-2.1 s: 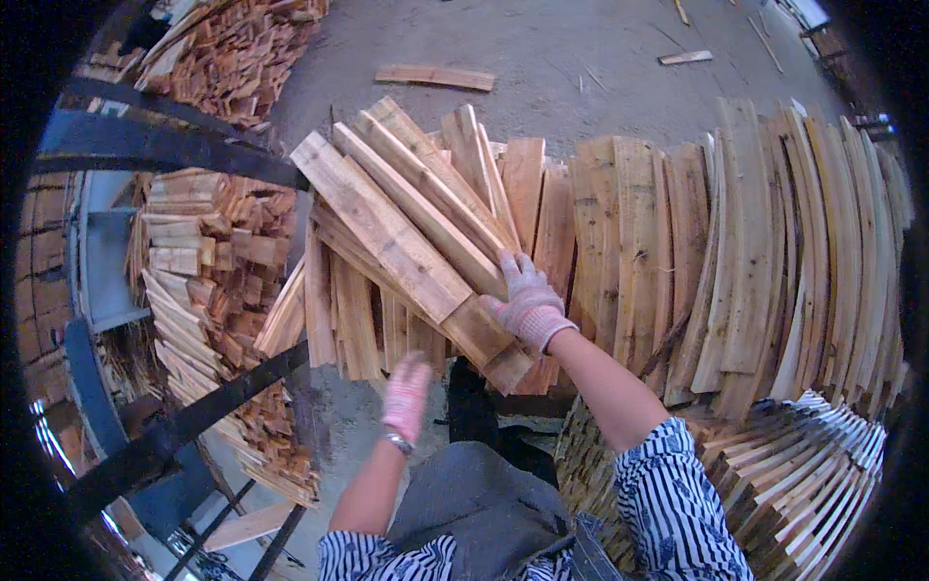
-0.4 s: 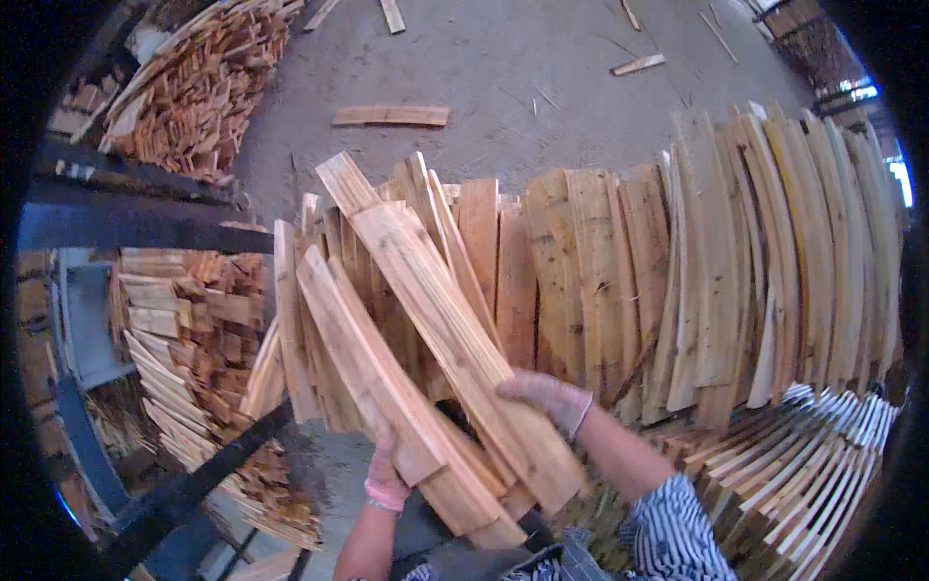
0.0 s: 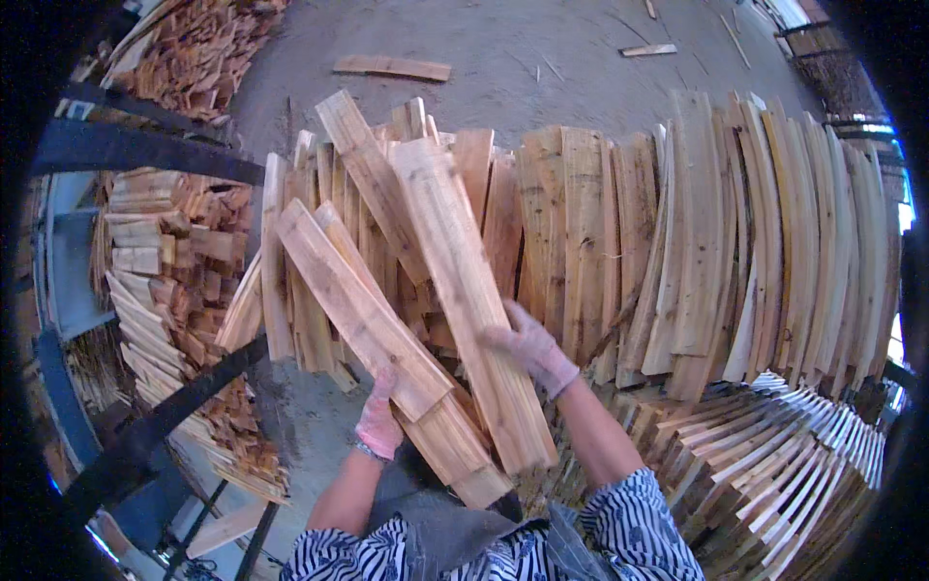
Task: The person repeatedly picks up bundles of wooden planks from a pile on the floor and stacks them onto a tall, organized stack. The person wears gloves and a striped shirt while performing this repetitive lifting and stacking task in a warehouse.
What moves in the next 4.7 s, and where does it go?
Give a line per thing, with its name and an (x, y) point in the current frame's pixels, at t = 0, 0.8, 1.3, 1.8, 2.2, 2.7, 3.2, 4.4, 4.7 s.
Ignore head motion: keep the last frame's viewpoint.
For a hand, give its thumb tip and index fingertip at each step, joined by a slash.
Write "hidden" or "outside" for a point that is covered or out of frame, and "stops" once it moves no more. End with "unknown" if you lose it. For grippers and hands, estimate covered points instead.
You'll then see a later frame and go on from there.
bundle of wooden planks: (389, 353) hidden hidden hidden hidden hidden outside outside outside
left hand: (386, 373)/(401, 361) (707, 467)/(721, 390) unknown
right hand: (484, 331)/(501, 296) outside/(870, 401) unknown

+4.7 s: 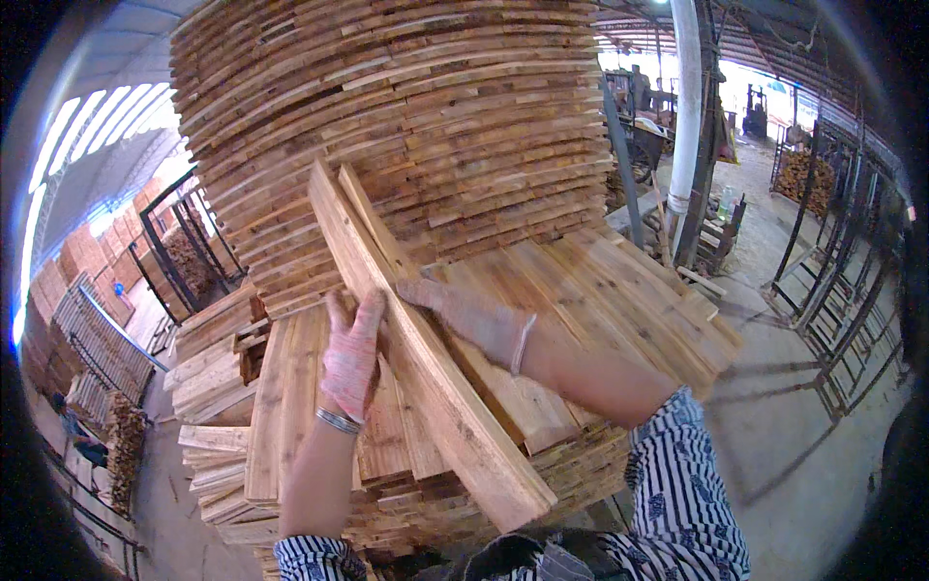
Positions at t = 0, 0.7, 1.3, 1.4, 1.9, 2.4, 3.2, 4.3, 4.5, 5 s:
bundle of wooden planks: (414, 349) (450, 361) (453, 367) (436, 363) (471, 343) (525, 347) (470, 265) (424, 287) stops
light wooden plank: hidden (669, 265) (662, 285) (659, 277) (677, 282) stops
narrow wooden plank: hidden hidden hidden hidden (447, 295) (577, 334) (676, 387) (556, 305) (548, 296) (561, 259)
left hand: (366, 291)/(363, 285) (409, 320)/(421, 316) (416, 318)/(421, 317) (408, 320)/(413, 318) (460, 318)/(466, 311) (528, 322)/(538, 313) (390, 325)/(385, 264) (396, 308)/(394, 277) (381, 310)/(380, 282) (380, 313)/(378, 283)
right hand: (398, 295)/(385, 305) (672, 284)/(677, 276) (659, 292)/(675, 280) (654, 290)/(672, 279) (533, 289)/(518, 273) (595, 303)/(592, 265) (719, 337)/(731, 340) (569, 326)/(544, 299) (547, 316)/(518, 290) (553, 294)/(536, 278)

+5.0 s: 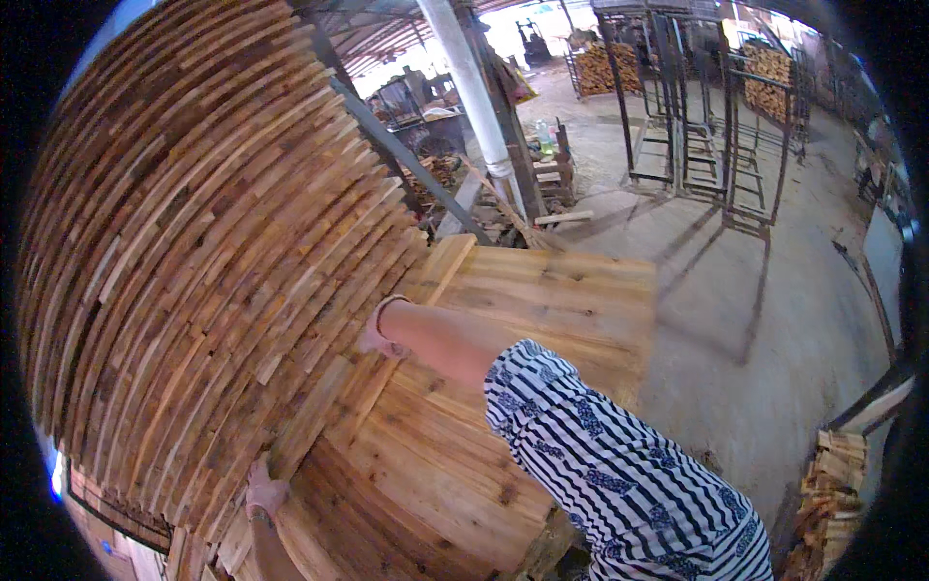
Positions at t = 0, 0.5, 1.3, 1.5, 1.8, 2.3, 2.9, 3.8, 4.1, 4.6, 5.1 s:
bundle of wooden planks: (298, 433) (277, 465) stops
long wooden planks: hidden hidden outside outside outside outside outside (380, 575) (402, 437) (464, 521) (487, 481)
flat wooden plank: hidden hidden hidden hidden hidden hidden hidden outside outside (341, 580) (349, 579)
left hand: (286, 485)/(265, 455) (366, 551)/(336, 525) outside outside outside outside unknown
right hand: (420, 364)/(394, 356) (415, 336)/(375, 325) outside outside outside outside outside (389, 580)/(247, 348) (448, 459)/(349, 338) (601, 417)/(523, 411) (548, 462)/(484, 446)

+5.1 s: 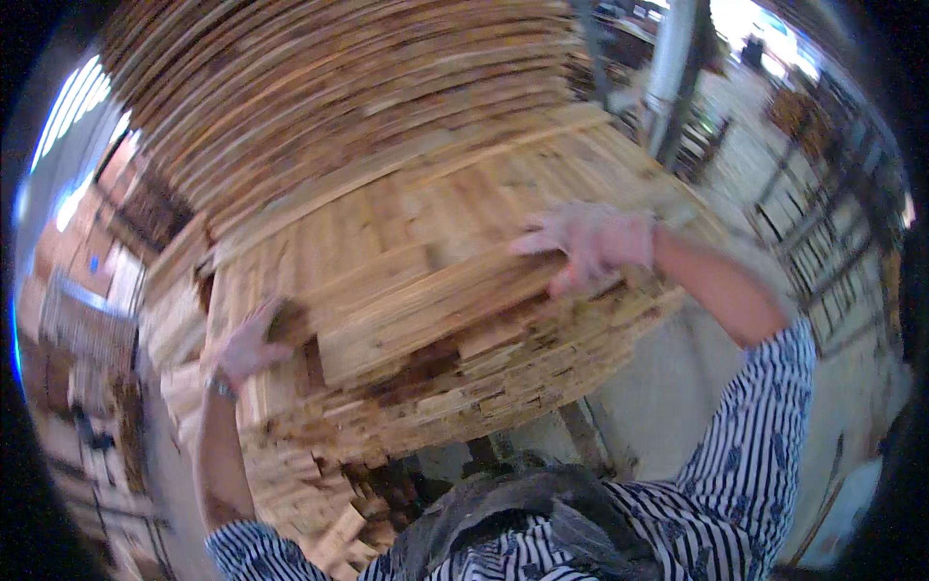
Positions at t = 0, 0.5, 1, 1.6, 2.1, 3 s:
long wooden planks: (501, 283) (538, 247) (543, 260) (539, 270) (539, 270) hidden
left hand: (291, 354)/(285, 298) (278, 348)/(279, 303) (290, 331)/(276, 299) (328, 403)/(292, 362) (426, 449)/(388, 416) outside
right hand: (559, 299)/(519, 252) (531, 296)/(505, 247) (561, 258)/(550, 209) (459, 522)/(438, 504) (512, 508)/(500, 492) outside/(389, 574)

